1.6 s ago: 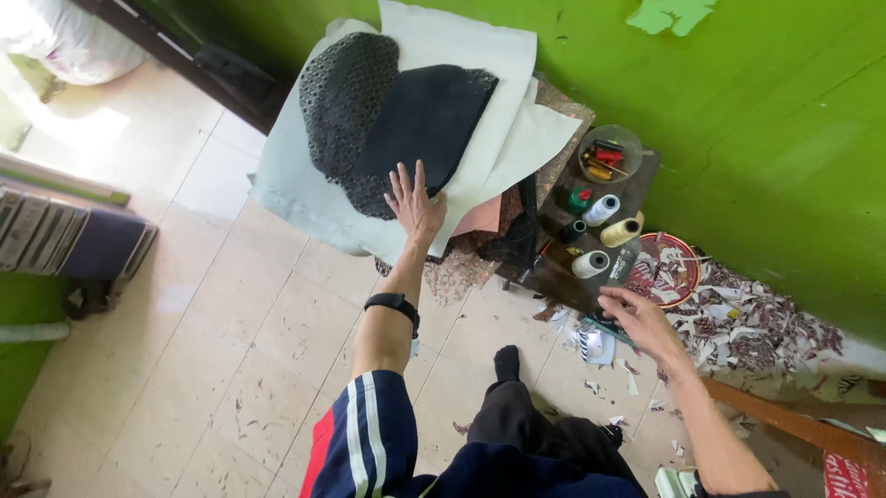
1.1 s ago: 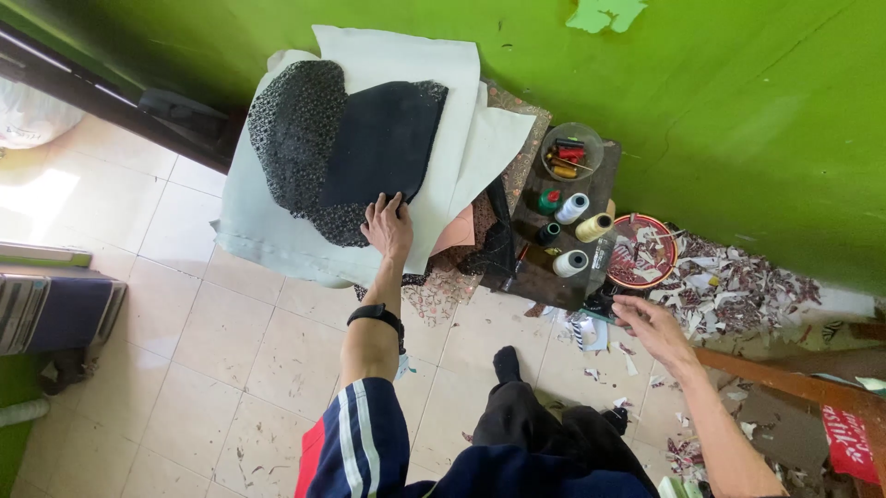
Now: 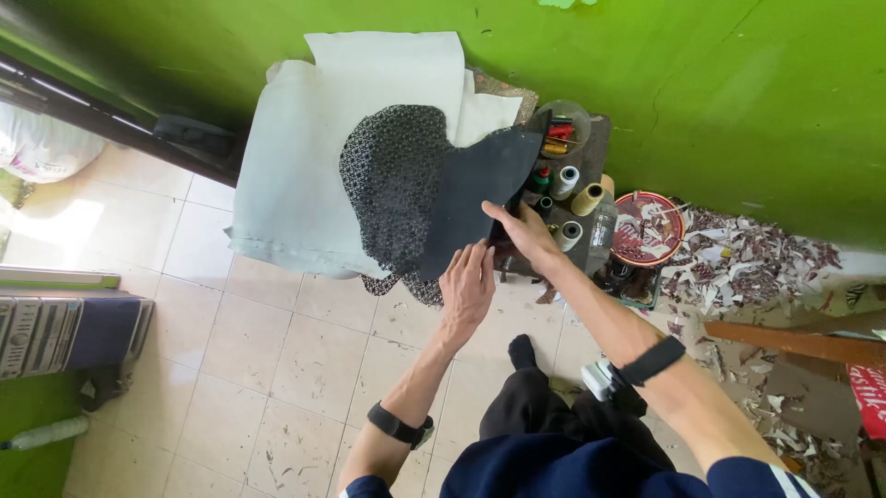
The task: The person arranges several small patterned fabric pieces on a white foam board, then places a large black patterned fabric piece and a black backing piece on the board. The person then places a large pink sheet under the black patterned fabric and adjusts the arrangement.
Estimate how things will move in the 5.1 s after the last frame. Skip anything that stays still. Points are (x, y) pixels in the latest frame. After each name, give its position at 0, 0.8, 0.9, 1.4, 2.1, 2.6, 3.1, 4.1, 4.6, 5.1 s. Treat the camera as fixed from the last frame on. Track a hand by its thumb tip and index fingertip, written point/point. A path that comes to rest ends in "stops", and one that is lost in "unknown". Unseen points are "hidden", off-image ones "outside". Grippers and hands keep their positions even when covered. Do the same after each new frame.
black lace fabric piece: (397, 194) (803, 293) outside outside outside outside outside outside outside outside
black backing piece: (478, 194) outside outside outside outside outside outside stops
left hand: (489, 250)/(485, 242) (706, 308)/(725, 299) (813, 356)/(839, 350) outside outside outside outside outside outside outside
right hand: (489, 204)/(494, 205) outside outside outside outside outside outside outside outside outside

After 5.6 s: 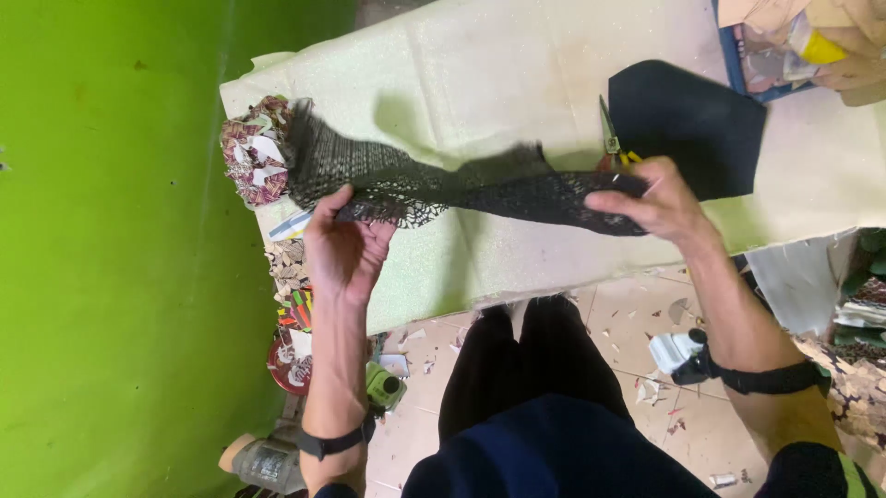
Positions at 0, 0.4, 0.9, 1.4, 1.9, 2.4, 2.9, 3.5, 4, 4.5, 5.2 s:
black lace fabric piece: (450, 191) (446, 167) (455, 146) (455, 146) (455, 146) (464, 151) (467, 139) stops
small curved tan pattern piece: hidden hidden hidden hidden hidden outside outside outside (744, 126) (749, 167) (749, 167)
bunch of cardboard pattern pieces: (810, 35) (810, 35) (810, 35) (810, 35) (810, 35) (810, 35) (810, 35) (810, 35) (810, 35) (810, 35) outside
left hand: (342, 190)/(364, 184) (332, 128)/(357, 113) (476, 245)/(432, 211) (477, 240)/(430, 207) (475, 239)/(429, 205) (473, 232)/(431, 201) (476, 219)/(431, 193) (479, 216)/(432, 195) (511, 189)/(464, 155) outside/(606, 2) outside
right hand: (593, 202)/(591, 189) (549, 94)/(554, 90) (448, 233)/(434, 203) (511, 96)/(535, 55) (522, 116)/(542, 75) (561, 107)/(568, 100) (632, 18)/outside (615, 44)/outside (771, 158)/(786, 141) outside outside

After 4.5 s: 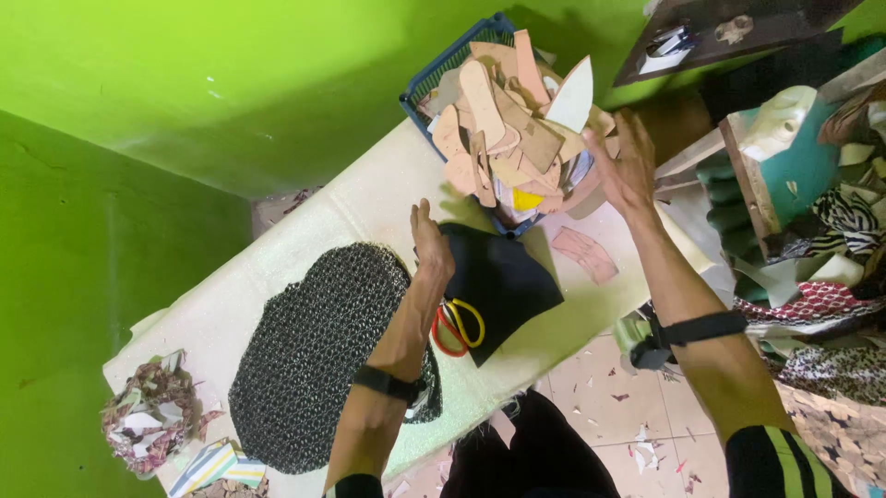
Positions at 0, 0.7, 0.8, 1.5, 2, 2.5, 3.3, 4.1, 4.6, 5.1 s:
black backing piece: (496, 288) (496, 288) (496, 288) (496, 288) (496, 288) (469, 286) (387, 412) (355, 439) (348, 425) (360, 417)
bunch of cardboard pattern pieces: (515, 125) (508, 114) (509, 113) (507, 114) (548, 236) stops
left hand: (426, 200)/(413, 201) (507, 133)/(468, 131) (509, 136)/(469, 127) (508, 125)/(446, 132) (432, 223)/(391, 214) (378, 393)/(360, 378) (336, 464)/(333, 445) (289, 485)/(272, 469) outside/(304, 487) (309, 496)/(303, 487)
right hand: (591, 134)/(626, 108) (513, 119)/(556, 69) (519, 124)/(567, 76) (554, 106)/(577, 97) (512, 257)/(519, 242) (463, 294)/(461, 274) (403, 470)/(406, 438) (370, 460)/(387, 416) (318, 363)/(332, 330) (292, 486)/(284, 448)

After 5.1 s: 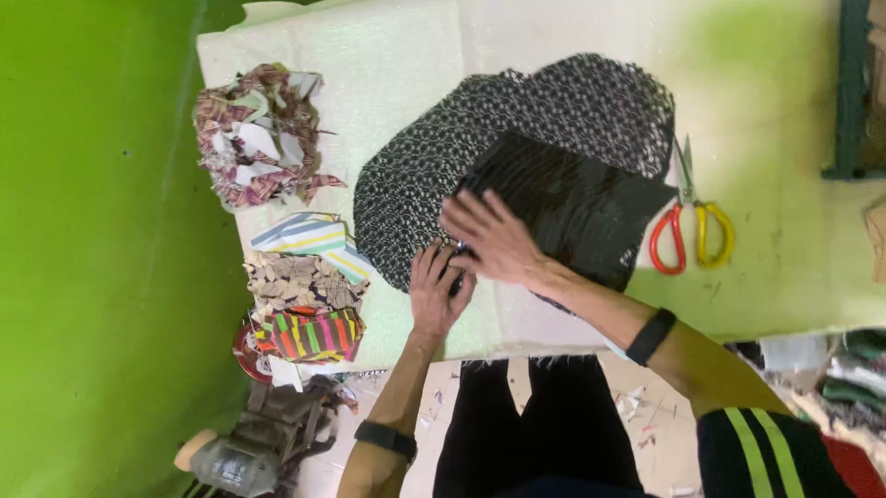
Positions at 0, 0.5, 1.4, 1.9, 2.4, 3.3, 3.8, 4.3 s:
black lace fabric piece: (498, 152) (498, 152) (498, 152) (498, 152) (498, 152) (469, 161) (460, 10) (567, 74)
black backing piece: (568, 210) (542, 200) (544, 192) (555, 180) outside (708, 15) stops
left hand: (469, 273)/(464, 261) (472, 272)/(465, 258) (498, 228)/(467, 204) (556, 195)/(525, 158) (507, 194)/(481, 179) (413, 187)/(384, 154) (758, 7)/outside (547, 158)/(512, 140)
right hand: (456, 255)/(450, 210) (517, 256)/(522, 209) (527, 296)/(536, 243) (598, 253)/(600, 223) outside (669, 155)/(687, 103) (766, 101)/(739, 100) (739, 91)/(731, 82)

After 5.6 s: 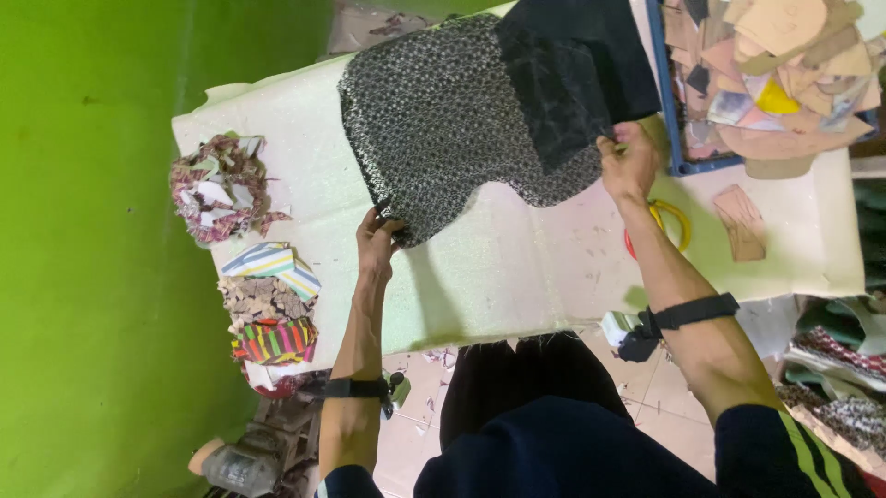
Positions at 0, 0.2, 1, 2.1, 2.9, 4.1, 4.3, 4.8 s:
large pink sheet with white back: hidden hidden outside outside outside outside outside (146, 392)
left hand: (395, 223)/(391, 204) (389, 246)/(373, 225) outside outside outside outside outside outside
right hand: (604, 138)/(620, 131) (569, 167)/(595, 138) (300, 485)/(301, 464) outside outside unknown

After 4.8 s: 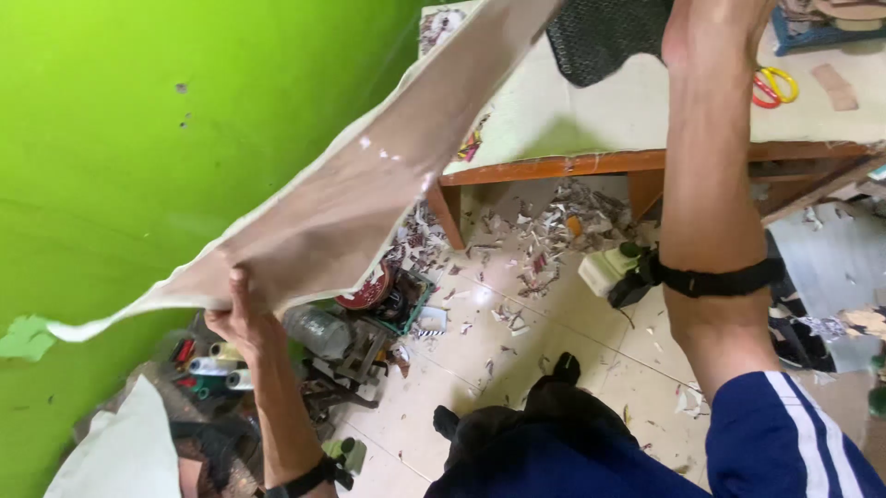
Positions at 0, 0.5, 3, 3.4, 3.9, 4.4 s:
black lace fabric piece: (609, 30) hidden hidden (626, 94) (615, 92) (609, 101)
large pink sheet with white back: (367, 180) (582, 141) (621, 44) stops
left hand: (242, 273)/(227, 262) (421, 141)/(413, 150) (540, 46)/(542, 60) (545, 98)/(532, 105) (535, 93)/(527, 83) (524, 117)/(521, 112)

